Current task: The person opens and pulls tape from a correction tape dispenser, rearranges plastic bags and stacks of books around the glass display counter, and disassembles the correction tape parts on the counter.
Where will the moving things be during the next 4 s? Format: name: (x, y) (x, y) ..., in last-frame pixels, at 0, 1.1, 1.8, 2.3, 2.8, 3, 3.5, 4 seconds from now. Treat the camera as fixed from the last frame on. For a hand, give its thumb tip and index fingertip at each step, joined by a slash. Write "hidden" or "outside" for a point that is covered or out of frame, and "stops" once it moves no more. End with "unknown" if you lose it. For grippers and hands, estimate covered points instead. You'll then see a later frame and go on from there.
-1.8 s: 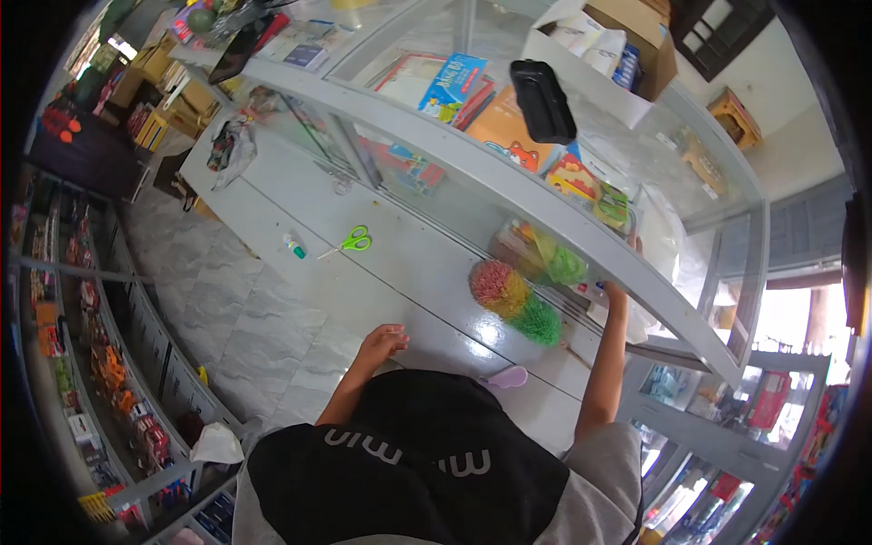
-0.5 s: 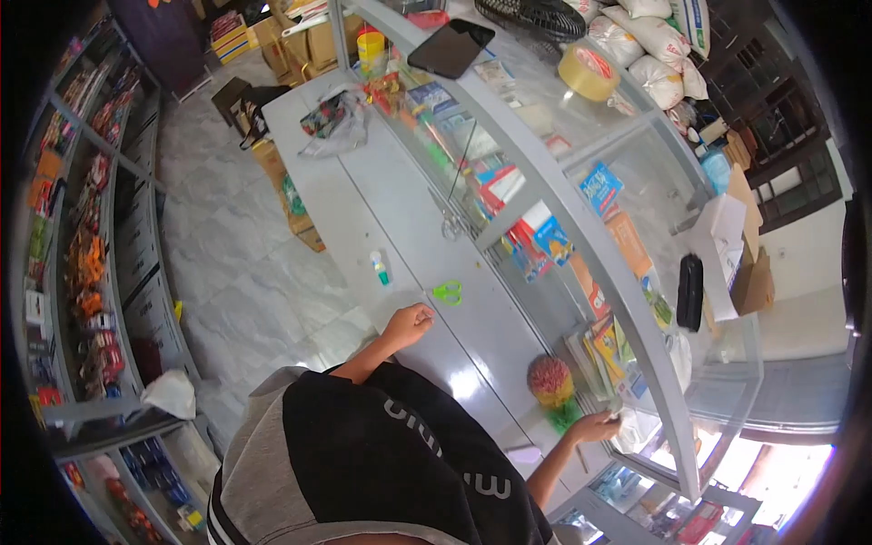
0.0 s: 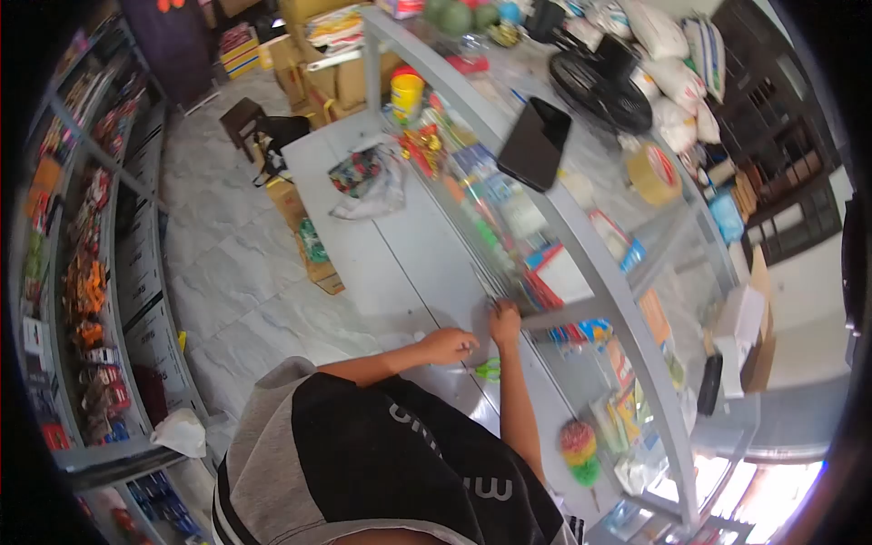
green-handled scissors: (485, 369) (489, 377) (513, 495) (626, 496) (677, 425) (683, 440) hidden hidden
silver metal scissors: (492, 301) (484, 452) (524, 491) (628, 487) hidden hidden hidden hidden
left hand: (466, 348)/(471, 337) (475, 386)/(475, 375) (517, 489)/(503, 489) (582, 457)/(580, 463) (532, 450)/(529, 446) (537, 454)/(538, 450) (550, 486)/(550, 485) outside
right hand: (492, 312)/(496, 304) (477, 453)/(468, 453) (511, 500)/(518, 494) (622, 502)/(616, 499) (667, 432)/(666, 433) (669, 464)/(669, 465) (543, 517)/(562, 511) (543, 516)/(560, 511)

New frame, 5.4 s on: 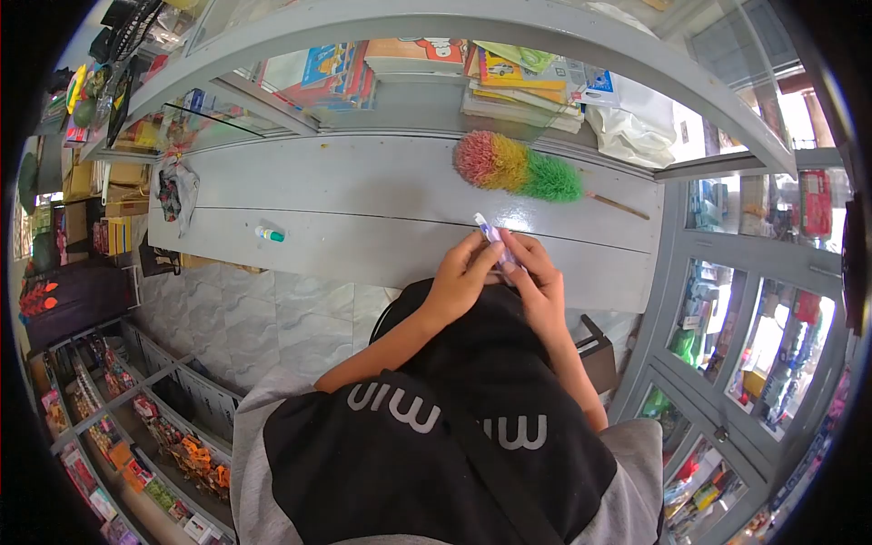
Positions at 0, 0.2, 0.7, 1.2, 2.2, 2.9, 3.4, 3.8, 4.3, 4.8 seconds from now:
purple correction tape dispenser: (496, 245) (496, 268) (500, 280) (500, 272) (506, 273) (500, 276) stops
left hand: (503, 250)/(508, 242) (496, 259)/(497, 253) (504, 283)/(502, 267) (506, 287)/(499, 260) (509, 285)/(506, 261) (501, 276)/(496, 268) stops
right hand: (511, 262)/(506, 234) (507, 264)/(501, 243) (503, 265)/(497, 256) (497, 262)/(492, 254) (510, 246)/(501, 251) (506, 245)/(491, 251) (503, 251)/(491, 250) (509, 237)/(491, 251) (505, 244)/(498, 249) (509, 248)/(503, 247)

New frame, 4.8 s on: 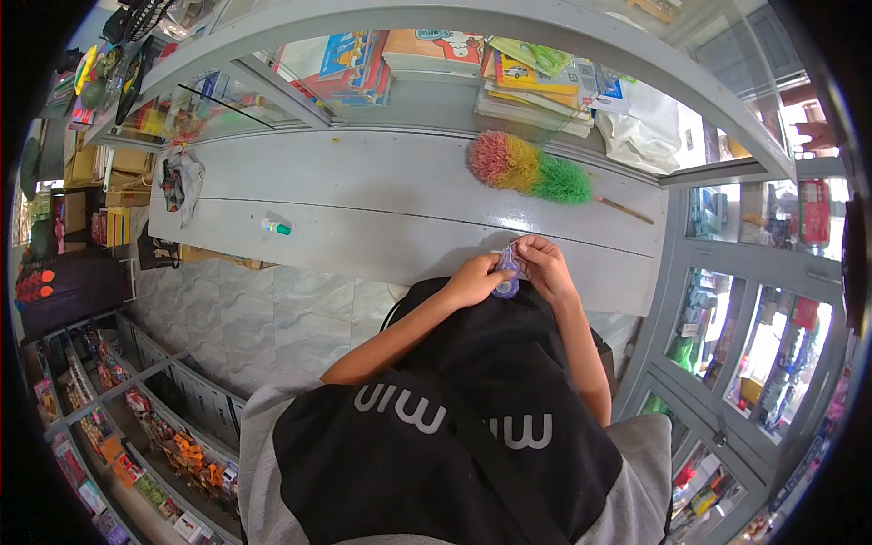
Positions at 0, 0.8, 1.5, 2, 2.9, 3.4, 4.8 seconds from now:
purple correction tape dispenser: (507, 274) (507, 278) (503, 275) (502, 277) (463, 257) (382, 234) (315, 238)
left hand: (511, 273)/(507, 268) (509, 282)/(504, 280) (507, 272)/(503, 270) (505, 273)/(500, 272) (454, 244)/(468, 247) (385, 230)/(394, 224) (312, 245)/(323, 236)
right hand: (523, 245)/(517, 244) (523, 253)/(528, 254) (526, 261)/(522, 265) (529, 253)/(530, 265) (515, 255)/(510, 267) (457, 218)/(451, 230) (393, 192)/(387, 210)

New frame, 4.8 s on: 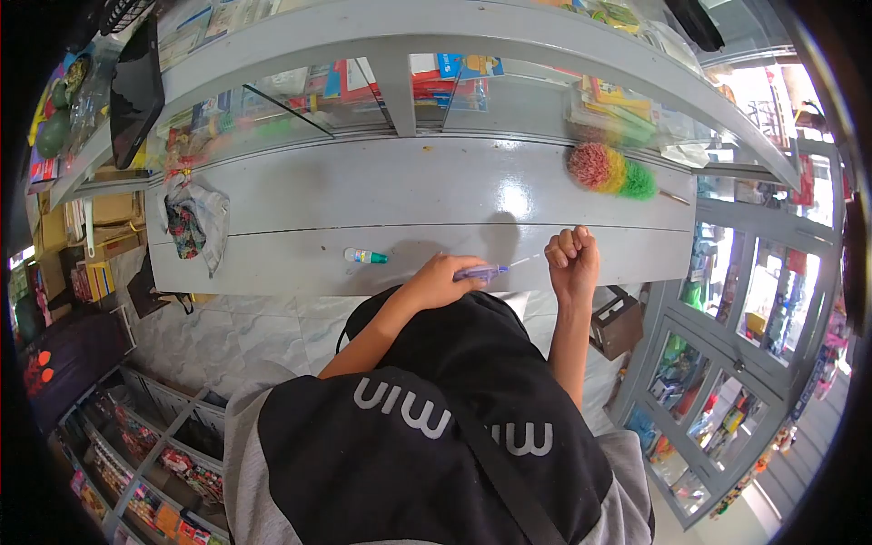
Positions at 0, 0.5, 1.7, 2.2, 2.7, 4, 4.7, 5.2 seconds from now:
purple correction tape dispenser: (478, 274) (440, 272) (436, 275) (452, 267) stops
left hand: (481, 283)/(486, 269) (444, 256)/(457, 275) (447, 254)/(453, 272) (447, 247)/(464, 249) (453, 249)/(468, 248) (435, 229)/(470, 255) stops
right hand: (584, 227)/(579, 244) (533, 219)/(535, 227) (518, 221)/(521, 220) (529, 216)/(532, 217) (536, 213)/(539, 215) (555, 217)/(559, 218) stops

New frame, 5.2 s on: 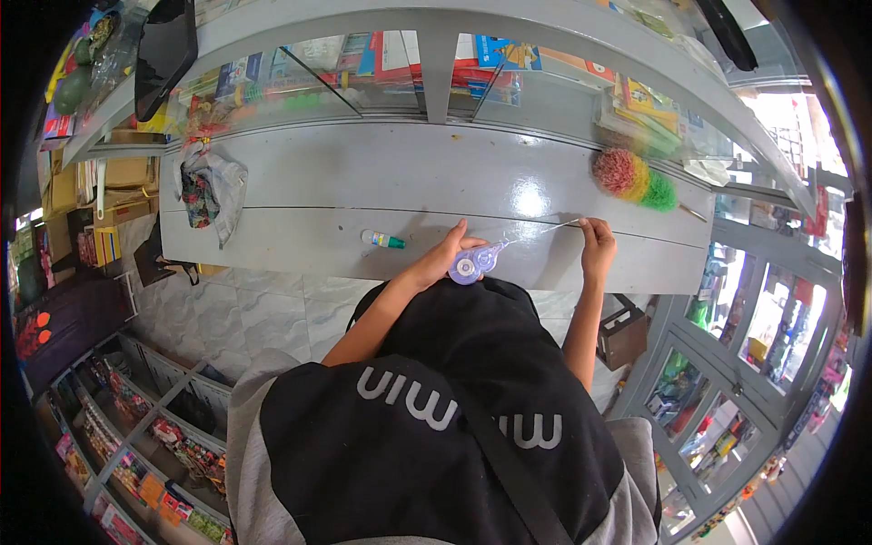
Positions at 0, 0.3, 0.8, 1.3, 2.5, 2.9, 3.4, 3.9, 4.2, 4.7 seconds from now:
purple correction tape dispenser: (473, 263) (476, 250) (477, 242) (481, 248) (473, 261) (473, 253) (476, 245) (478, 248) (478, 258) (479, 268)
left hand: (464, 219)/(491, 248) (472, 233)/(488, 238) (466, 231)/(482, 229) (486, 256)/(486, 248) (470, 270)/(479, 263) (471, 251)/(480, 256) (457, 228)/(472, 245) (480, 249)/(480, 231) (485, 266)/(481, 241) (480, 275)/(487, 252)
right hand: (585, 220)/(587, 223) (573, 224)/(575, 223) (508, 237)/(510, 227) (486, 246)/(477, 238) (477, 258)/(470, 254) (484, 254)/(481, 238) (477, 253)/(489, 224) (488, 233)/(483, 218) (480, 251)/(479, 230) (481, 262)/(476, 249)

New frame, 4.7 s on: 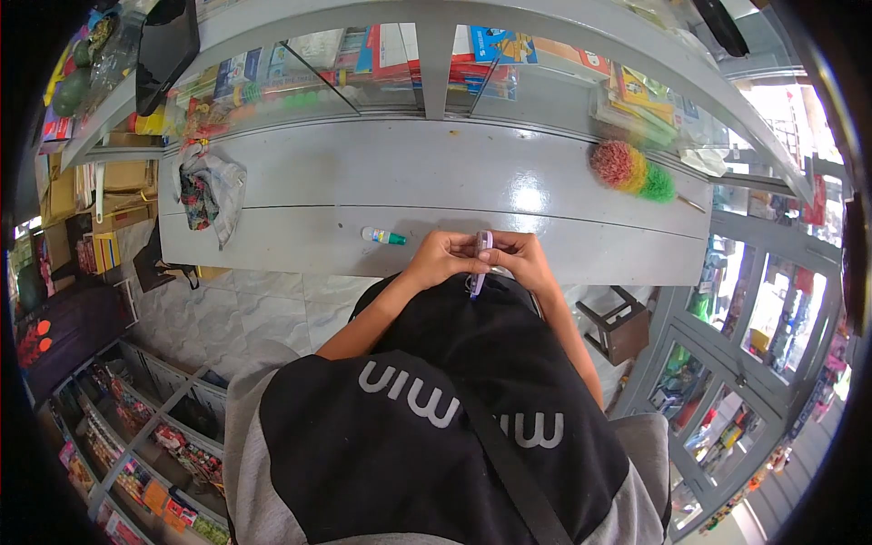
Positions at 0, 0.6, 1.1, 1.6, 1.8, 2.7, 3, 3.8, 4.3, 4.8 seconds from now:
purple correction tape dispenser: (481, 260) (482, 259) (475, 228) (489, 213) (490, 213) (488, 214) (481, 210) stops
clear plastic dispenser cover: hidden (457, 253) (451, 227) (431, 201) (433, 197) (422, 201) stops
small purple gear wheel: hidden (482, 242) (419, 163) stops
left hand: (482, 267)/(488, 244) (468, 250)/(476, 248) (459, 217)/(465, 218) (447, 206)/(439, 201) (445, 203)/(430, 189) (477, 233)/(472, 225) (464, 213)/(459, 203) (480, 223)/(480, 199) stops
right hand: (482, 253)/(477, 241) (487, 252)/(480, 250) (489, 217)/(482, 219) (500, 208)/(498, 208) (500, 207)/(506, 205) (490, 246)/(500, 242) (504, 229)/(509, 219) (516, 213)/(520, 217) (507, 212)/(512, 214) (510, 208)/(514, 208)

